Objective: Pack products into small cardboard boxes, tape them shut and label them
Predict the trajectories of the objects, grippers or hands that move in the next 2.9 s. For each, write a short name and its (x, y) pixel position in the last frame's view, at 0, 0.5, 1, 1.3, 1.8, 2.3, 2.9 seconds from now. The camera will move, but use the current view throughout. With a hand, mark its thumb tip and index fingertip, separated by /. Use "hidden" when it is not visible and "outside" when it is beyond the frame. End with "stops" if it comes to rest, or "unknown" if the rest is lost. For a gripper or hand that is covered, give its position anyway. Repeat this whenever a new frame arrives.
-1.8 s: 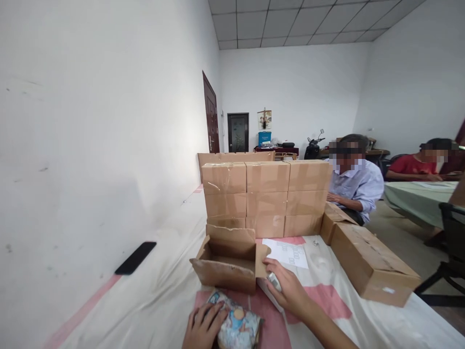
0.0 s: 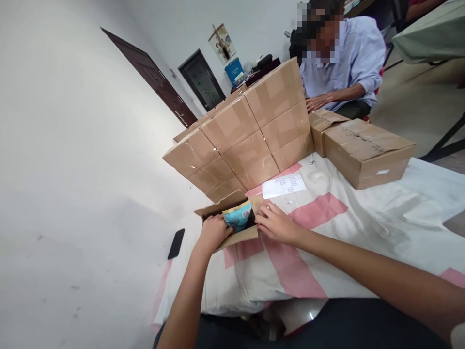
blue and yellow snack pouch: (238, 216) (230, 224) (230, 224) (230, 224) hidden hidden hidden
small cardboard box: (232, 221) (230, 217) (229, 224) (227, 228) (226, 233) (234, 235) (234, 237)
small white label printer: (265, 208) (265, 208) (265, 208) (265, 208) (265, 208) (265, 208) (276, 218)
left hand: (230, 225)/(227, 224) (196, 208)/(204, 206) (212, 225)/(218, 224) (197, 231)/(205, 225) (204, 246)/(202, 234) (210, 235)/(194, 226) (210, 242)/(210, 244)
right hand: (259, 224)/(258, 224) (257, 226)/(253, 225) (257, 232)/(253, 201) (261, 240)/(244, 224) (253, 235)/(248, 225) (260, 216)/(252, 210) (269, 204)/(282, 215)

